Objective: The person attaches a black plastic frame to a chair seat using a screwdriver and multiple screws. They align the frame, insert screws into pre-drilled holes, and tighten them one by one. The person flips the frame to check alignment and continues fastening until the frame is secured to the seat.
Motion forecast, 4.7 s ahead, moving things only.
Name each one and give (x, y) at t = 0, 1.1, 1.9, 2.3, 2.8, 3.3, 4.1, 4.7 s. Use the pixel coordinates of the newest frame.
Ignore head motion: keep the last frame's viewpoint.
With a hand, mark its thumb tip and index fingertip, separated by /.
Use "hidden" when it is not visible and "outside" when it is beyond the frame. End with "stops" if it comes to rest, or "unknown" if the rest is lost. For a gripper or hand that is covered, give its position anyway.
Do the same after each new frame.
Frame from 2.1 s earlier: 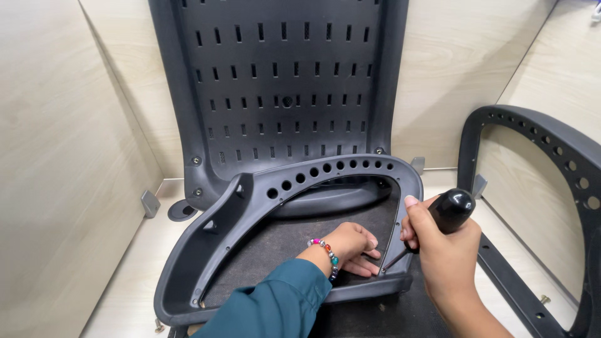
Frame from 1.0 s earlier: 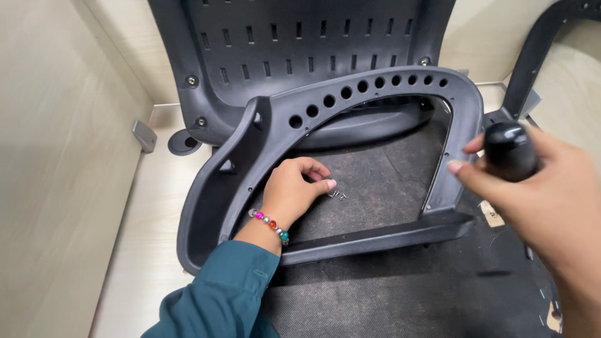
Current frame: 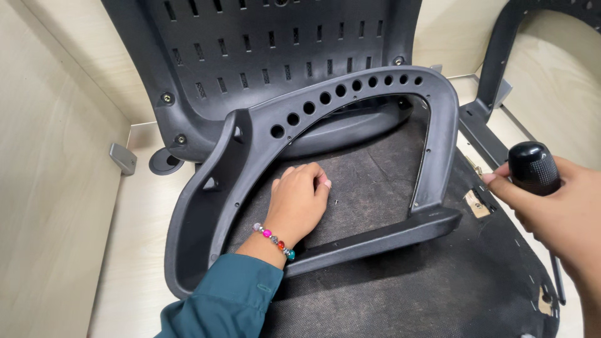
black-handled screwdriver: (540, 191) (496, 170) (508, 159) (522, 166) (525, 164) (495, 137) (468, 143) (470, 146)
small silver screw: hidden (460, 165) (433, 147) hidden hidden hidden (423, 148) (426, 148)
left hand: (328, 184)/(322, 188) (453, 156)/(452, 166) (431, 135)/(426, 152) (423, 139)/(414, 145) (429, 141)/(415, 139) (428, 144)/(419, 154) (421, 141)/(416, 153) (428, 159)/(420, 152)
right hand: (488, 179)/(503, 179) (464, 173)/(471, 161) (469, 157)/(471, 152) (483, 152)/(477, 153) (484, 150)/(479, 150) (465, 148)/(472, 143) (437, 150)/(457, 138) (437, 152)/(452, 149)

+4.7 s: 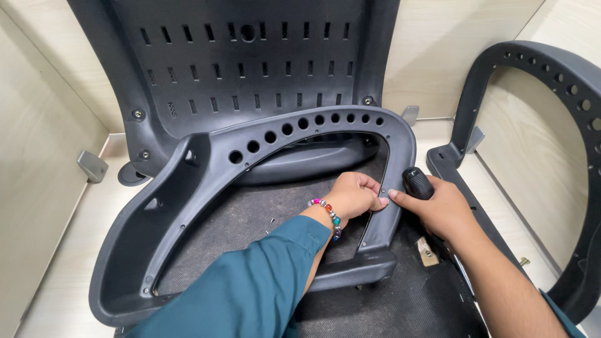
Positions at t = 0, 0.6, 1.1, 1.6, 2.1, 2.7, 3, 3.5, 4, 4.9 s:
black-handled screwdriver: (424, 194) (415, 193) (404, 194) (400, 190) (408, 184) (399, 194) (409, 180) (471, 128) (466, 137) (411, 157)
left hand: (387, 202)/(382, 194) (386, 200)/(380, 195) (384, 201)/(381, 195) (382, 216)/(381, 193) (384, 211)/(383, 194) (387, 209)/(385, 194) (385, 208)/(382, 192) (391, 205)/(381, 196) stops
right hand: (393, 197)/(410, 195) (390, 192)/(396, 162) (401, 202)/(393, 172) (399, 201)/(393, 168) (397, 195)/(393, 167) (397, 195)/(395, 171) (400, 183)/(407, 161) (456, 114)/(468, 109) (436, 108)/(447, 143) (373, 150)/(396, 166)

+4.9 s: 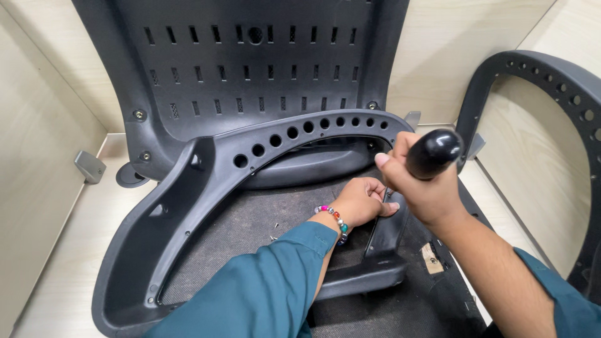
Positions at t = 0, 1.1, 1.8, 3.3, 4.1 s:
black-handled screwdriver: (424, 162) (468, 149) (460, 145) (462, 167) (446, 143)
right hand: (386, 155)/(409, 172) (441, 183)/(445, 166) (416, 160)/(439, 154) (433, 175)/(444, 159) (421, 169)/(423, 153)

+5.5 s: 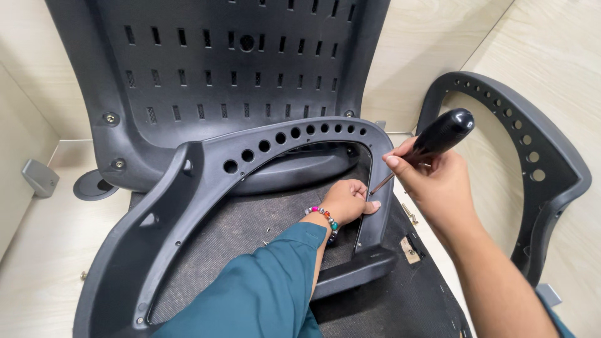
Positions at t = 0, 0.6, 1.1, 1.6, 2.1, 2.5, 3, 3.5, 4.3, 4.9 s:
black-handled screwdriver: (423, 148) (423, 159) (417, 146) (417, 159) (418, 152) (434, 155) (429, 157) (433, 161) (410, 191) (406, 172)
right hand: (390, 160)/(394, 153) (389, 169)/(409, 166) (402, 169)/(396, 158) (384, 170)/(404, 168) (404, 169)/(404, 152) (399, 160)/(412, 153) (403, 173)/(411, 159) (414, 175)/(409, 160) (381, 193)/(398, 186) (385, 191)/(381, 177)

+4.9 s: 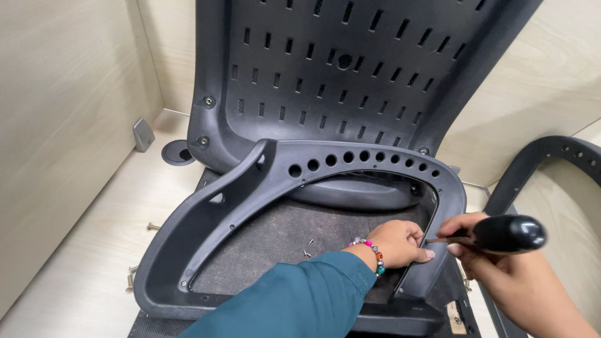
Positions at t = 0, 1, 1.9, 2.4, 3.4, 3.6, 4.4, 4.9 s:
black-handled screwdriver: (486, 236) (505, 219) (497, 221) (478, 202) (519, 271) (540, 284) (585, 226) (558, 220)
left hand: (432, 259)/(414, 253) (437, 258)/(423, 246) (438, 253)/(419, 249) (440, 255)/(419, 254) (436, 257)/(421, 253) (435, 257)/(421, 254) (435, 263)/(427, 251) (438, 266)/(428, 254)
right hand: (455, 248)/(453, 232) (465, 217)/(474, 212) (469, 220)/(479, 221) (445, 194)/(442, 214) (489, 269)/(495, 222) (493, 267)/(480, 253) (559, 192)/(550, 243) (522, 193)/(522, 241)

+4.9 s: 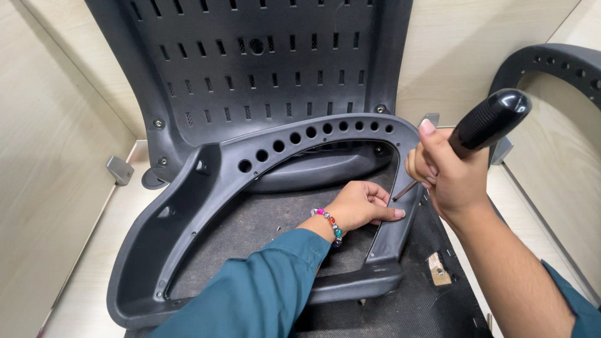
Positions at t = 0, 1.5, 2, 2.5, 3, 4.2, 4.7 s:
black-handled screwdriver: (464, 141) (424, 137) (446, 136) (421, 155) (465, 152) (479, 253) (438, 140)
right hand: (425, 124)/(438, 171) (385, 144)/(407, 172) (405, 137)/(423, 172) (375, 173)/(406, 188) (416, 153)/(433, 181) (426, 224)/(424, 235) (384, 159)/(376, 172)

